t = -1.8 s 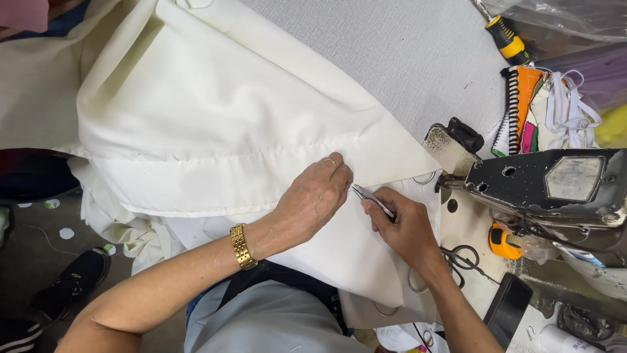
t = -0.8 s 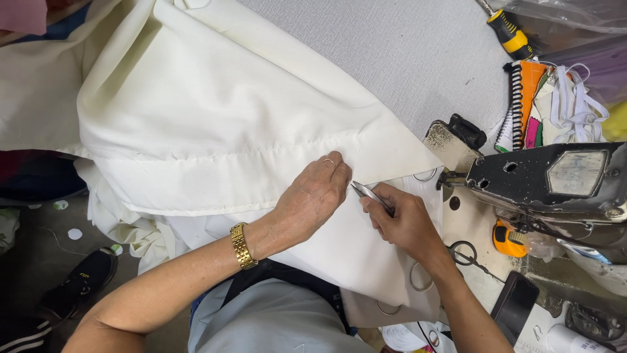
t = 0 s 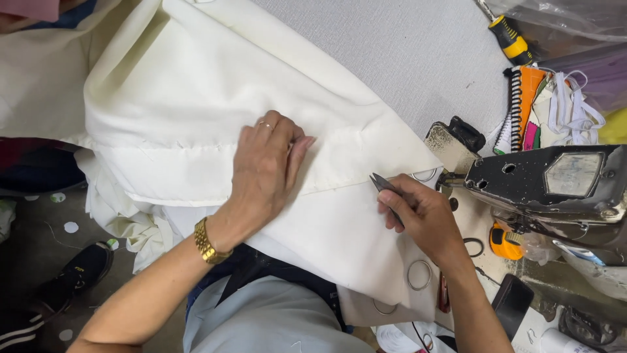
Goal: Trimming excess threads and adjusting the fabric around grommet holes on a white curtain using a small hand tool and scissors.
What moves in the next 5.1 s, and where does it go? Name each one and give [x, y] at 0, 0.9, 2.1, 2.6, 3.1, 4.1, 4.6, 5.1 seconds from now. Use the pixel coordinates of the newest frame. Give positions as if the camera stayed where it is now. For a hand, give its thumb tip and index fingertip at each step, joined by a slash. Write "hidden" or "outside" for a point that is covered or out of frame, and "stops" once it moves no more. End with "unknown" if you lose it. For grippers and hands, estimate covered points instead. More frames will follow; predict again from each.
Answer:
white curtain with grommets: [250, 132] [244, 156] [244, 156] [244, 156] [231, 153] [244, 152] [228, 163] [210, 144]
small metal thread snips: [388, 188] [389, 175] [391, 170] [388, 167] [388, 171] [389, 173] [387, 174] [221, 191]
left hand: [308, 139]/[301, 142] [228, 219]/[189, 167] [97, 189]/[89, 162] [38, 173]/[1, 156] outside/[9, 126] [213, 182]/[216, 182] [106, 196]/[108, 192] [152, 195]/[156, 191]
right hand: [382, 191]/[378, 202] [384, 179]/[381, 165] [386, 173]/[386, 162] [384, 173]/[382, 161] [385, 177]/[383, 163] [387, 177]/[383, 163] [381, 180]/[380, 164] [211, 203]/[227, 196]

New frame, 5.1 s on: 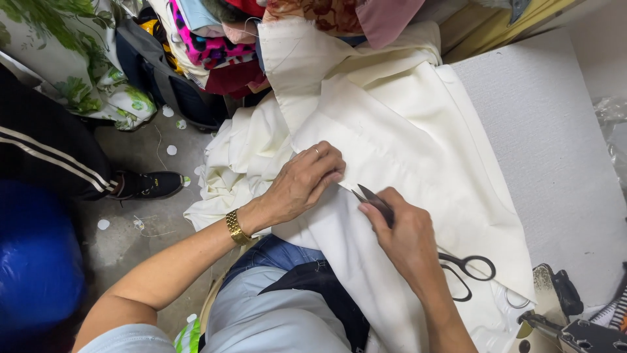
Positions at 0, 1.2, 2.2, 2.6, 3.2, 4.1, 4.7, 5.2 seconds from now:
white curtain with grommets: [382, 167] [403, 183] [397, 179] [390, 179] [383, 187] stops
small metal thread snips: [374, 203] [489, 242] [492, 248] [532, 234] hidden hidden hidden hidden
left hand: [344, 176]/[344, 175] [356, 174]/[354, 173] [437, 219]/[446, 228] [436, 225]/[431, 225] [435, 235]/[430, 228] [434, 236]/[432, 226] [438, 233]/[440, 232] [422, 237]/[422, 228]
right hand: [363, 207]/[373, 209] [479, 241]/[471, 244] [479, 243]/[475, 247] [522, 229]/[518, 231] [467, 239]/[467, 231] [461, 246]/[461, 243] [457, 252]/[451, 254] [449, 235]/[450, 234]

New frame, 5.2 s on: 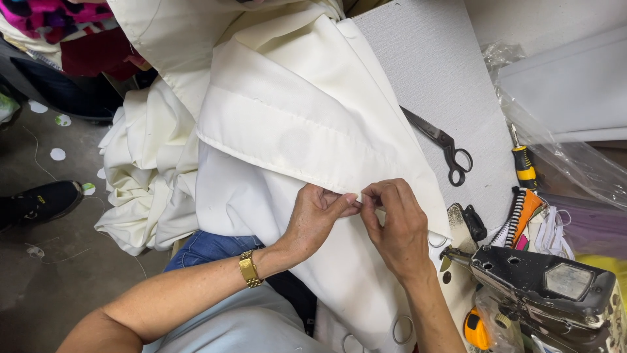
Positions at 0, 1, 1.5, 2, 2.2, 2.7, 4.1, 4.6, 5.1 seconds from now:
white curtain with grommets: [299, 162] [304, 168] [318, 168] [317, 164] stops
left hand: [347, 201]/[347, 192] [350, 197]/[351, 218] [350, 200]/[355, 200] [348, 195]/[351, 191] [348, 198]/[348, 191] [346, 195]/[351, 191] [351, 190]/[355, 182] [352, 199]/[353, 195] [351, 200]/[359, 191]
right hand: [368, 197]/[368, 195] [364, 235]/[346, 240] [346, 203]/[335, 204] [350, 203]/[335, 203] [347, 203]/[335, 206] [346, 204]/[334, 204] [345, 206]/[335, 209] stops

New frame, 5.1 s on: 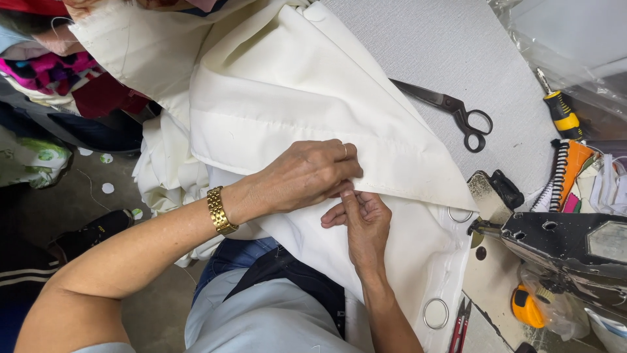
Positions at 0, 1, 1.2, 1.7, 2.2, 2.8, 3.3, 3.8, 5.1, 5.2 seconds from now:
left hand: [348, 181]/[356, 171] [360, 178]/[358, 172] [365, 162]/[356, 167] [364, 185]/[365, 174] [376, 184]/[375, 175] [382, 183]/[381, 175] [372, 156]/[376, 149] [381, 185]/[382, 178] [388, 195]/[390, 181] [385, 189]/[389, 176]
right hand: [347, 192]/[338, 195] [364, 194]/[352, 193] [384, 187]/[370, 192] [383, 188]/[371, 195] [383, 189]/[368, 193] [382, 191]/[365, 194] [390, 193]/[371, 192] [397, 193]/[377, 195] [412, 195]/[396, 204] [413, 195]/[397, 203]

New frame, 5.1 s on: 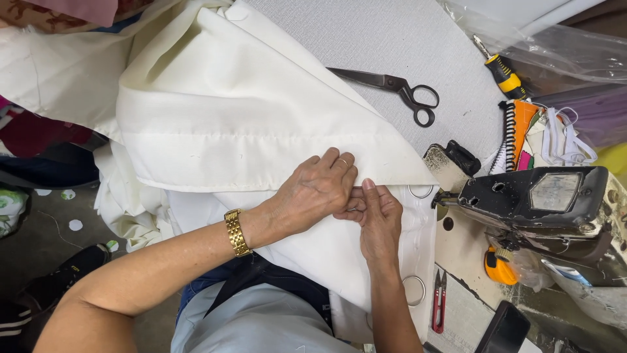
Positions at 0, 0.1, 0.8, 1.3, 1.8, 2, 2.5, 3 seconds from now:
white curtain with grommets: [255, 152] [255, 152] [257, 150] [256, 140] [256, 136] [259, 134] [258, 144] [321, 172]
left hand: [343, 184]/[342, 170] [340, 179]/[342, 165] [337, 157]/[345, 146] [338, 220]/[351, 179] [340, 216]/[347, 166] [328, 199]/[344, 136] [304, 172]/[316, 133] [368, 94]/[373, 85]
right hand: [369, 180]/[356, 191] [369, 180]/[356, 191] [376, 182]/[359, 191] [389, 179]/[386, 173] [329, 238]/[328, 237] [334, 220]/[357, 188] [353, 252]/[349, 228] [426, 260]/[444, 246]

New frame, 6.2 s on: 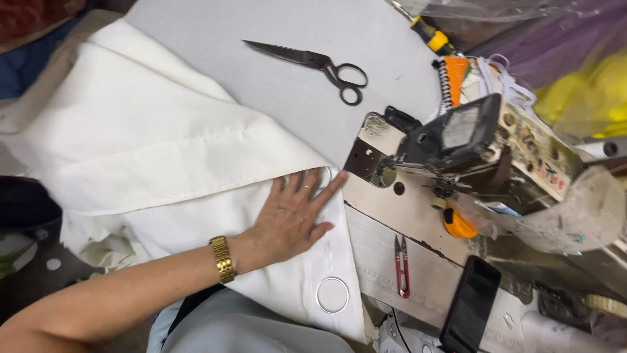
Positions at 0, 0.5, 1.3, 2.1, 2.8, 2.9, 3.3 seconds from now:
white curtain with grommets: [186, 172] [182, 167] [178, 172] [164, 169] [159, 192] stops
small metal thread snips: hidden hidden hidden [361, 190] [314, 263] stops
large black scissors: [313, 61] [307, 64] [392, 219] [428, 284] hidden hidden hidden
left hand: [329, 226]/[342, 176] [310, 209]/[325, 193] [319, 170]/[330, 167] [319, 175]/[327, 171] [203, 213]/[234, 209] [202, 213]/[232, 212] [193, 208]/[211, 188]

